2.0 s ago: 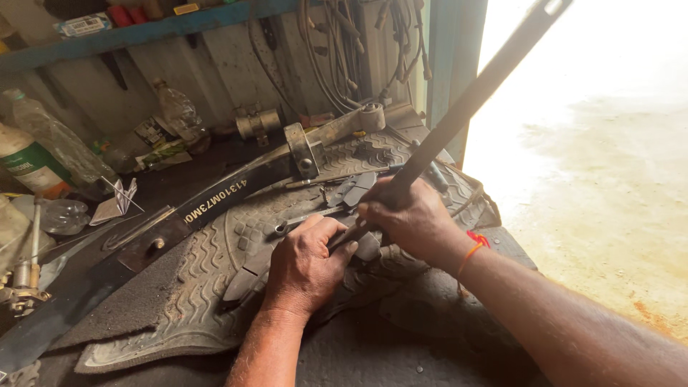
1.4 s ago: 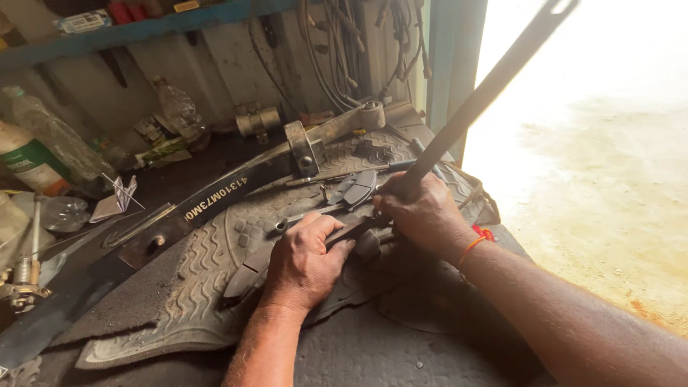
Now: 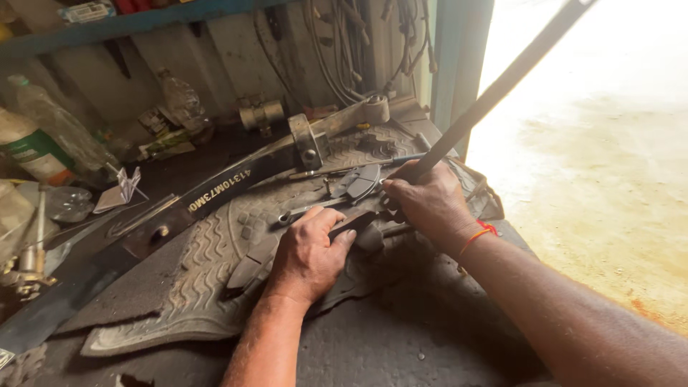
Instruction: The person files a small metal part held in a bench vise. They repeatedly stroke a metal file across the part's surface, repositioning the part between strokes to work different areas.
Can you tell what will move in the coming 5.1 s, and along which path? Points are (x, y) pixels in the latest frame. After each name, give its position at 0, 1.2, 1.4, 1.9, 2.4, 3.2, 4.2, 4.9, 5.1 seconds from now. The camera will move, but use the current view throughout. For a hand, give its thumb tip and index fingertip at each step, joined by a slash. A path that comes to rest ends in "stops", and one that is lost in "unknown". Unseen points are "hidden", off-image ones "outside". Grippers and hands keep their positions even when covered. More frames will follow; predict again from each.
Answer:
long flat metal file blade: (482, 105) (491, 123) (468, 109) (483, 110) (480, 117) (445, 124) (505, 141) (435, 139) (476, 145)
small dark brake pad: (350, 224) (349, 220) (350, 217) (350, 219) (345, 223) (326, 213) (335, 234) stops
left hand: (351, 232)/(344, 219) (352, 230)/(342, 218) (351, 231)/(341, 217) (351, 232)/(343, 218) (349, 236)/(340, 222) (320, 211)/(329, 199) (344, 235)/(340, 222) (349, 234)/(341, 230) (346, 233)/(340, 232)
right hand: (384, 183)/(386, 186) (388, 187)/(384, 190) (381, 191)/(383, 189) (380, 191)/(385, 192) (376, 193)/(383, 190) (351, 221)/(349, 221) (370, 202)/(367, 192) (370, 207)/(362, 205) (359, 215)/(354, 206)

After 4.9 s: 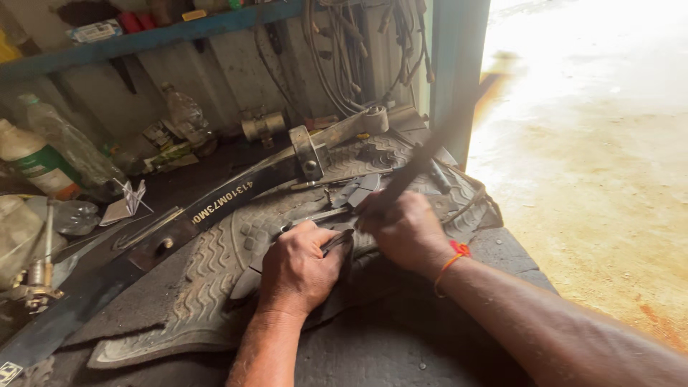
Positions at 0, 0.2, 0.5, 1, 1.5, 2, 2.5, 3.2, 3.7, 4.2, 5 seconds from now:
long flat metal file blade: (432, 145) (472, 151) (458, 142) (430, 130) (460, 130) (435, 140) (415, 133) (398, 135) (422, 129) (336, 144) (303, 171)
small dark brake pad: (337, 243) (335, 243) (335, 242) (338, 239) (338, 240) (336, 241) (336, 240) (337, 241) (337, 240) (334, 239) (316, 230)
left hand: (349, 240)/(341, 237) (346, 239)/(340, 238) (349, 237)/(340, 238) (347, 239)/(342, 236) (348, 242)/(343, 236) (349, 241)/(343, 234) (349, 239)/(344, 233) (349, 240)/(344, 231) (349, 242)/(343, 237) (342, 250)/(330, 236) (322, 237)/(310, 238)
right hand: (369, 214)/(361, 211) (358, 222)/(353, 213) (365, 213)/(362, 209) (363, 228)/(358, 220) (365, 213)/(361, 209) (367, 213)/(363, 211) (363, 223)/(366, 225) (367, 231)/(364, 226) (362, 218)/(364, 219) (366, 214)/(367, 203) (360, 209)/(362, 212)

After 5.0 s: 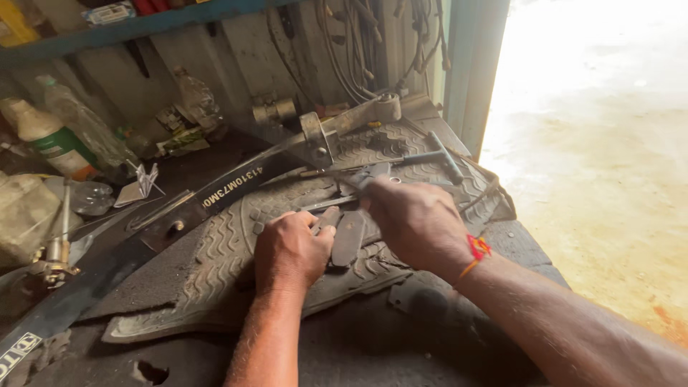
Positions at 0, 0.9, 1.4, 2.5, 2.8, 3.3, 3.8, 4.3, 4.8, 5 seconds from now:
long flat metal file blade: (314, 161) (313, 148) (305, 158) (301, 170) (331, 206) (308, 161) (303, 164) (316, 202) (322, 199) (322, 196)
right hand: (370, 201)/(372, 203) (369, 205)/(379, 206) (366, 210)/(378, 212) (361, 218)/(376, 218) (371, 233)/(383, 231) (371, 214)/(353, 179) (363, 216)/(346, 182) (371, 238)/(342, 207) (371, 225)/(347, 203) (376, 226)/(349, 202)

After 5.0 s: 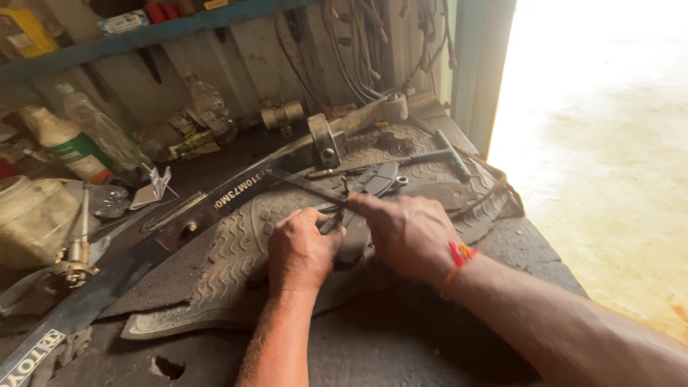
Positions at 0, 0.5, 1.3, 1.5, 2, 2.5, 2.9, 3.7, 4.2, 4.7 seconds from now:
long flat metal file blade: (328, 197) (330, 156) (339, 193) stops
right hand: (381, 226)/(355, 202) (377, 205)/(361, 172) (376, 223)/(358, 201) (374, 221)/(358, 199) (378, 224)/(362, 199) (372, 223)/(355, 198) stops

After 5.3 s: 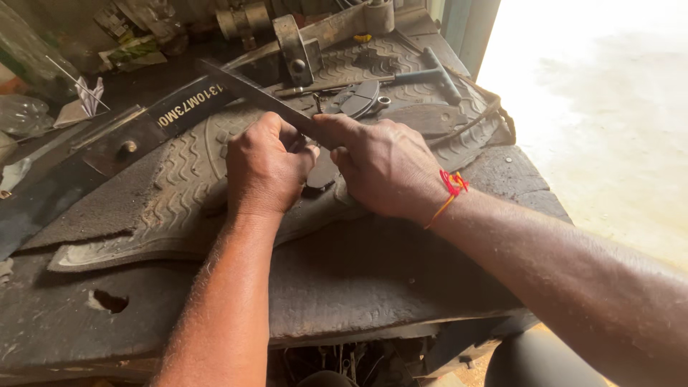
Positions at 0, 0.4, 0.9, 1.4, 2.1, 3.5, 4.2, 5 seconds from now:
long flat metal file blade: (285, 111) (310, 99) (309, 101) (308, 103) (306, 99) (326, 105) (289, 96) (276, 70)
left hand: (314, 145)/(294, 141) (309, 146)/(294, 140) (313, 148)/(296, 139) (315, 148)/(296, 137) (317, 149)/(299, 140) (308, 136)/(288, 132) (323, 125)/(312, 124) (321, 129)/(309, 132)
right hand: (335, 150)/(314, 113) (348, 140)/(334, 109) (347, 140)/(333, 105) (345, 144)/(328, 109) (349, 146)/(333, 108) (360, 143)/(348, 108) (341, 143)/(318, 101) (338, 132)/(317, 81)

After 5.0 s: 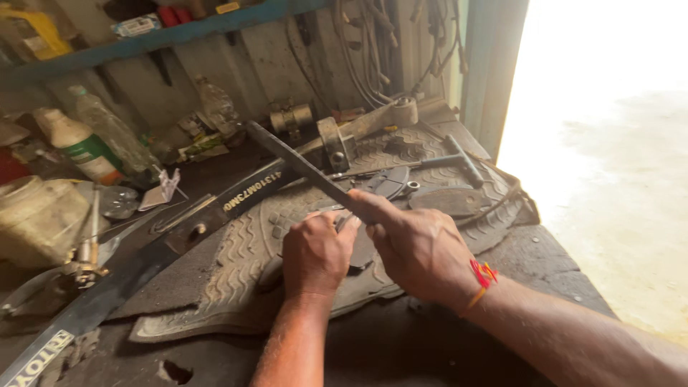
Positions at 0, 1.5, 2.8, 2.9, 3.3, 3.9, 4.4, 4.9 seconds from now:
long flat metal file blade: (320, 181) (344, 192) (352, 189) (333, 193) (349, 179) (336, 200) stops
left hand: (355, 217)/(344, 219) (353, 225)/(342, 223) (346, 232)/(332, 228) (342, 234)/(332, 230) (347, 235)/(336, 235) (349, 238)/(341, 225) (348, 238)/(340, 230) (355, 232)/(345, 228)
right hand: (372, 227)/(353, 187) (377, 220)/(359, 194) (380, 211)/(358, 185) (384, 224)/(365, 197) (386, 210)/(367, 185) (384, 229)/(359, 203) stops

